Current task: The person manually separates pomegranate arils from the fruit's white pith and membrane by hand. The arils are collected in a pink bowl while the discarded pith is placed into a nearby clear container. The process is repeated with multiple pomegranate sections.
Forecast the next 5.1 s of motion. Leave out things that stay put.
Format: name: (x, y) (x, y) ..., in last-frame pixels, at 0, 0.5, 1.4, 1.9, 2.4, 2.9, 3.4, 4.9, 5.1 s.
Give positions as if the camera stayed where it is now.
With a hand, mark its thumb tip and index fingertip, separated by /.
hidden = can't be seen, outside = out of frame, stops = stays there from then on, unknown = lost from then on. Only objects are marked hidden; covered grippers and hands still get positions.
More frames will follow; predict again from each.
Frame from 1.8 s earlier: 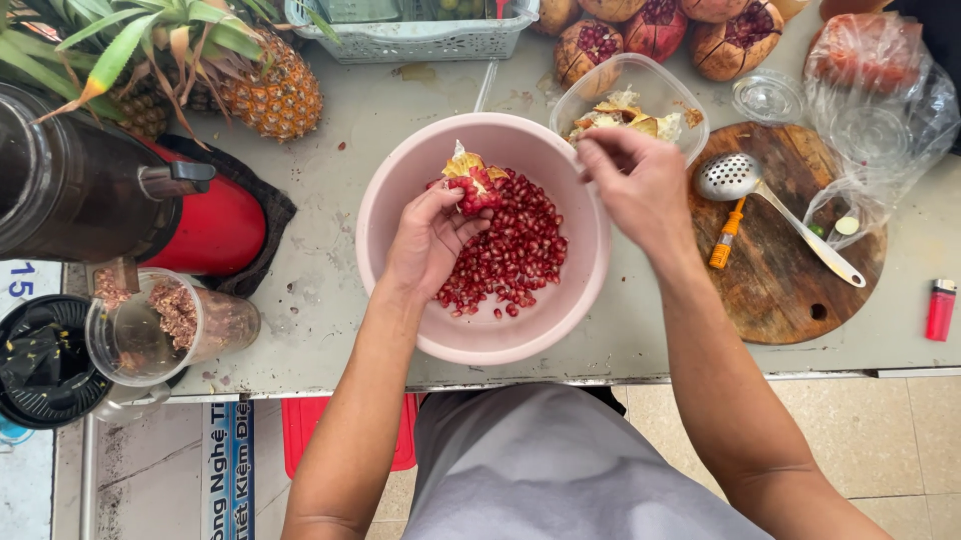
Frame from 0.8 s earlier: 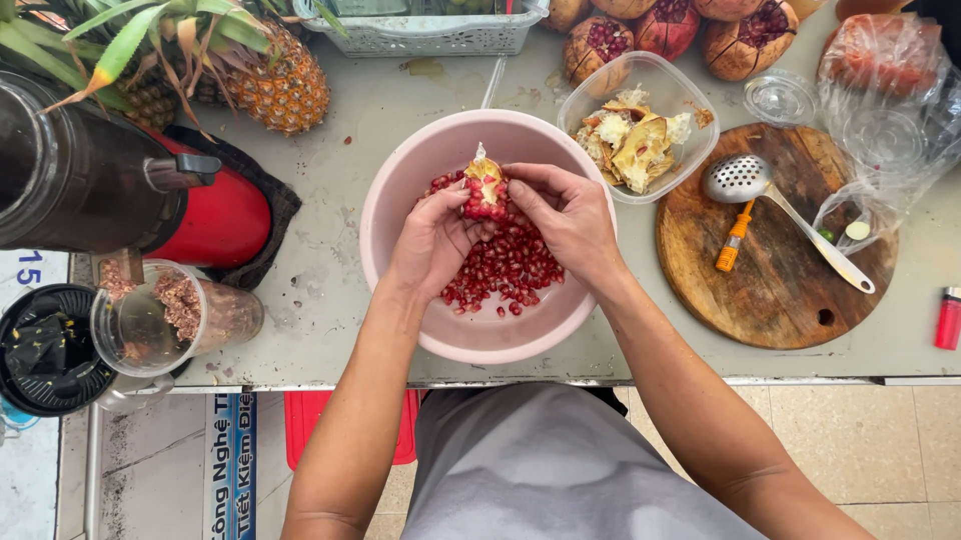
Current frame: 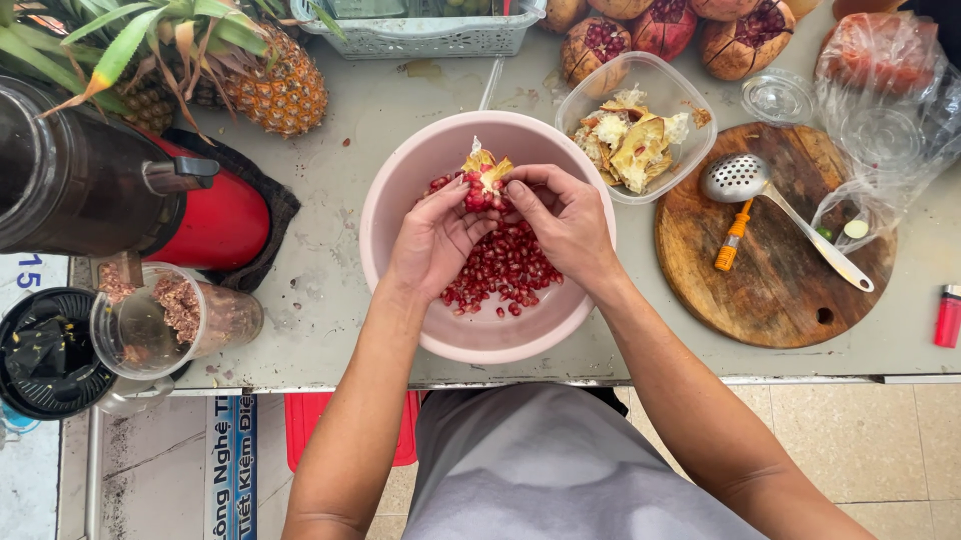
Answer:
left hand: (457, 186)/(477, 175) (462, 184)/(473, 162) (466, 185)/(469, 156) (499, 204)/(498, 175) (498, 206)/(493, 178) (494, 201)/(489, 172) (490, 201)/(485, 171) (478, 196)/(475, 166) (488, 199)/(486, 165)
right hand: (514, 188)/(506, 179) (504, 201)/(512, 175) (521, 190)/(518, 174) (526, 175)/(517, 168) (527, 178)/(517, 182) (521, 182)/(516, 179) (520, 183)/(513, 175) (536, 177)/(520, 155) (516, 191)/(516, 171)

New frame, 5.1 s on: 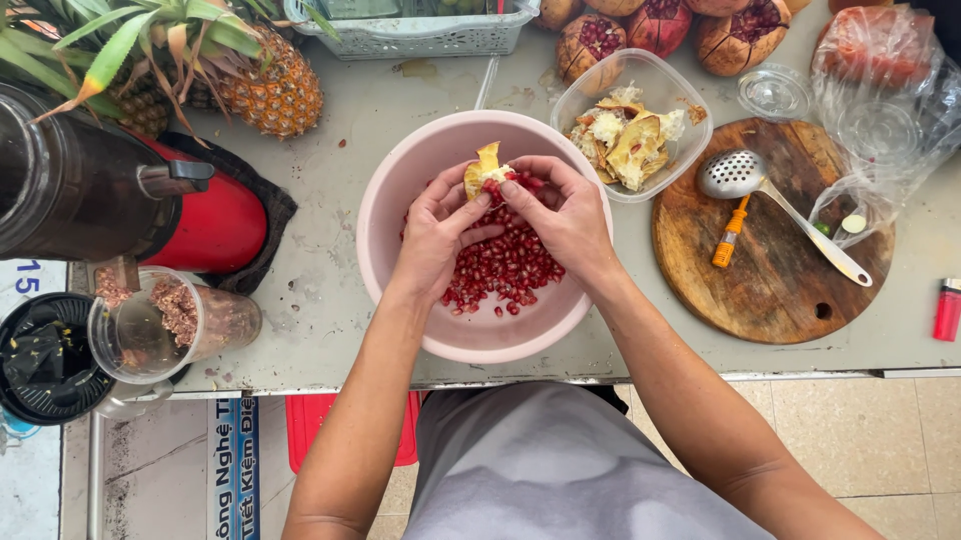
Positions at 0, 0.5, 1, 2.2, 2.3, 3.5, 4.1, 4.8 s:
pomegranate section: (486, 174) (477, 185) (481, 183) (482, 196) (482, 196) (472, 193) (476, 196) (462, 181)
left hand: (482, 195)/(480, 162) (485, 195)/(488, 180) (478, 194)/(478, 169) (484, 198)/(486, 180) (485, 199)/(487, 182) (468, 185)/(475, 178) (467, 186)/(475, 180) (440, 172)/(455, 169)
right hand: (510, 187)/(511, 167) (506, 189)/(505, 175) (518, 179)/(511, 167) (507, 189)/(501, 184) (511, 187)/(502, 186) (499, 199)/(496, 179) (501, 200)/(502, 183) (532, 175)/(526, 158)

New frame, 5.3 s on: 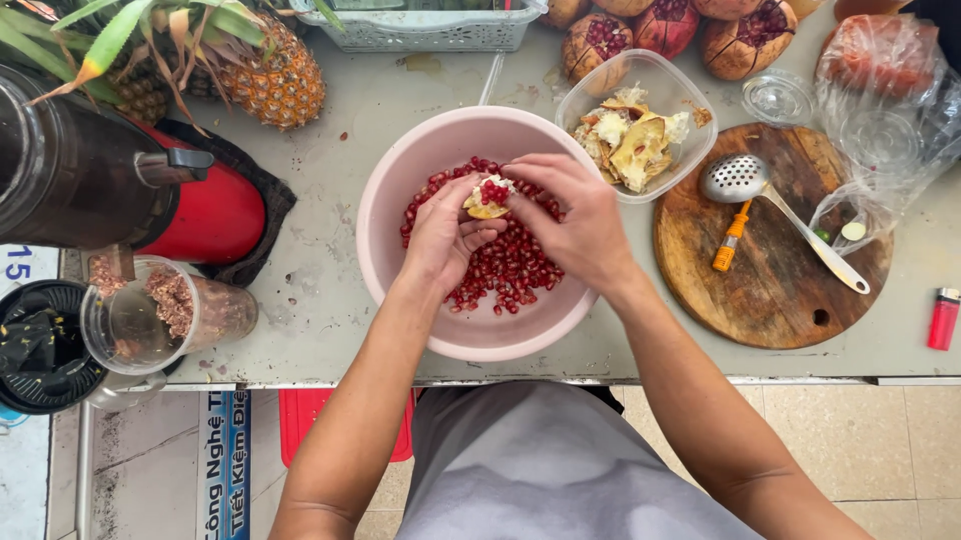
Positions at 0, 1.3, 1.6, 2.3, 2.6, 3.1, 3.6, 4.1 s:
pomegranate section: (490, 197) (502, 192) (498, 190) (506, 194) (505, 194) (493, 194) (510, 199) (479, 192)
left hand: (470, 175)/(485, 171) (493, 197)/(494, 179) (493, 196)/(494, 173) (492, 199)/(503, 183) (491, 199)/(498, 182) (500, 203)/(501, 181) (506, 208)/(502, 184) (463, 194)/(485, 180)
right hand: (521, 198)/(518, 168) (539, 167)/(522, 158) (523, 183)/(516, 168) (532, 175)/(515, 173) (536, 172)/(518, 159) (506, 198)/(507, 166) (528, 178)/(518, 159) (546, 167)/(522, 164)

